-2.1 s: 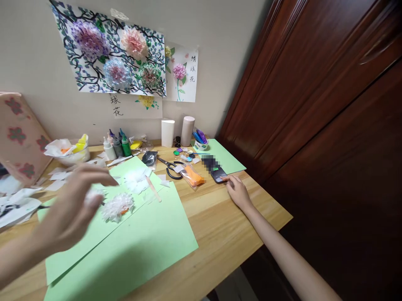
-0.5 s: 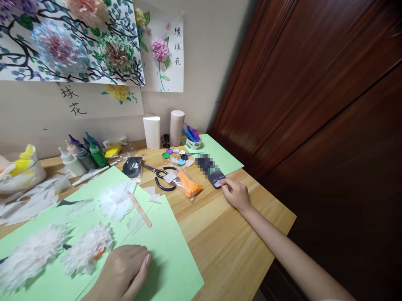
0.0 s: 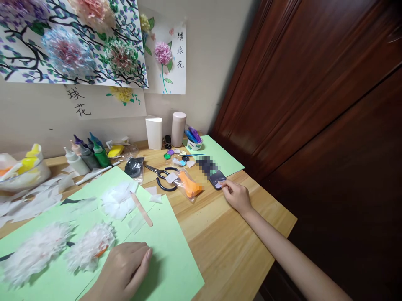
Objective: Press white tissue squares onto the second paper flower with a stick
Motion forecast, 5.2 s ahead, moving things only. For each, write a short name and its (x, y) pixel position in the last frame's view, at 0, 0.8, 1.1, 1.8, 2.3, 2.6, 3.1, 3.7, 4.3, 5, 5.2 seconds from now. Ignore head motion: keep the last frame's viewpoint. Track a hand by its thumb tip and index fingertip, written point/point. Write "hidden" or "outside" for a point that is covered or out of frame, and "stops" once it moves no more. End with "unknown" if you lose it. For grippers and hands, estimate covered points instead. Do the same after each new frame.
wooden craft stick: (141, 209) (141, 209) (141, 209) (141, 209) (141, 209) (141, 209) (141, 209) (141, 209) (132, 223) (122, 257) (122, 253)
white tissue square: (136, 222) (136, 222) hidden hidden hidden hidden hidden (115, 267) (107, 268) (100, 260) (99, 259)
left hand: (147, 253)/(138, 274) (149, 250)/(140, 272) (134, 233)/(132, 237) (134, 222)/(127, 225) (134, 223)/(128, 224) (135, 223)/(127, 223) (134, 223)/(128, 226) (103, 263)/(105, 262) (96, 264)/(98, 265) (91, 256)/(93, 256) (90, 256)/(91, 255)
right hand: (225, 186)/(221, 188) (219, 194)/(214, 189) (165, 215)/(152, 216) (216, 172)/(217, 167) (221, 173)/(218, 171) (224, 179)/(220, 183) (204, 192)/(194, 189) (149, 211)/(147, 212) (132, 220)/(136, 224) (113, 261)/(92, 270) (112, 258)/(92, 265)

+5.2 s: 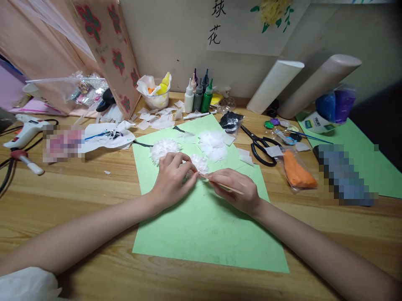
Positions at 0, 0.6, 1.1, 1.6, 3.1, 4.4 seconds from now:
wooden craft stick: (225, 186) (220, 180) (222, 162) (222, 172) (229, 192) (231, 190)
left hand: (196, 172)/(195, 172) (188, 166)/(188, 169) (189, 166)/(189, 169) (189, 166)/(189, 169) (201, 187)/(198, 186) (193, 172)/(195, 164)
right hand: (213, 184)/(206, 180) (211, 180)/(204, 177) (213, 168)/(211, 167) (209, 175)/(204, 172) (210, 185)/(225, 188) (215, 178)/(217, 187)

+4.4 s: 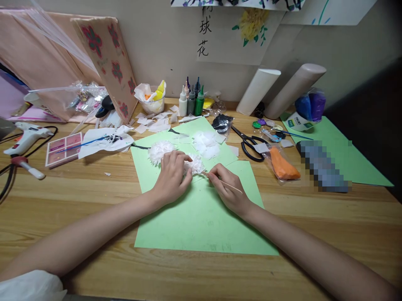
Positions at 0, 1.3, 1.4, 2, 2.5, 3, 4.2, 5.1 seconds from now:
wooden craft stick: (224, 183) (239, 177) (237, 165) (225, 160) (232, 163) (210, 174) (217, 179) (367, 202)
white tissue square: hidden hidden hidden (209, 152) (208, 156) (195, 176) (198, 173) hidden
left hand: (189, 169)/(191, 162) (196, 174)/(195, 158) (194, 171)/(194, 159) (194, 171)/(193, 157) (190, 167)/(190, 157) (189, 167)/(189, 157) (191, 167)/(190, 158) (194, 172)/(200, 160)
right hand: (209, 173)/(211, 181) (228, 164)/(223, 172) (227, 159)/(224, 162) (213, 157)/(215, 156) (215, 160)/(223, 162) (201, 175)/(203, 180) (205, 171)/(204, 184) (356, 190)/(345, 181)

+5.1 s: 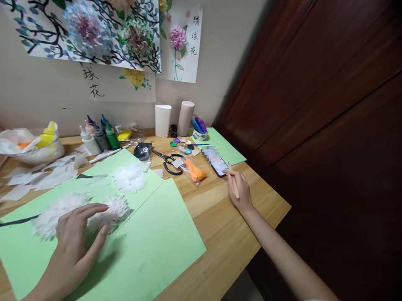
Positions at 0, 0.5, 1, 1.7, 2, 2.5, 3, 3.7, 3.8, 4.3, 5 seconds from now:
left hand: (107, 225)/(111, 208) (107, 225)/(111, 204) (107, 228)/(111, 213) (106, 232)/(114, 226) (106, 234)/(113, 227) (105, 235)/(112, 229) (106, 235)/(113, 229) (106, 235)/(112, 229) (105, 236)/(112, 229) (104, 234)/(110, 228) (102, 232)/(110, 228)

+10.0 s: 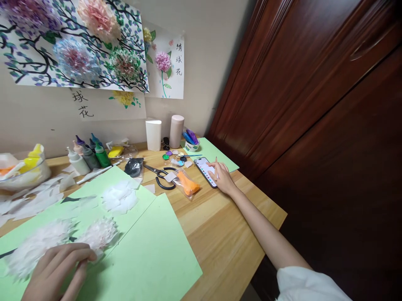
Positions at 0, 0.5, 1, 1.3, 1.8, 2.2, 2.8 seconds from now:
wooden craft stick: (217, 170) (231, 186) (230, 187) (190, 206) (134, 254) (128, 259) (137, 235)
right hand: (208, 172)/(207, 168) (225, 181)/(219, 178) (223, 183)/(216, 180) (181, 201)/(171, 204) (126, 252)/(123, 267) (120, 258)/(114, 271) (129, 235)/(119, 242)

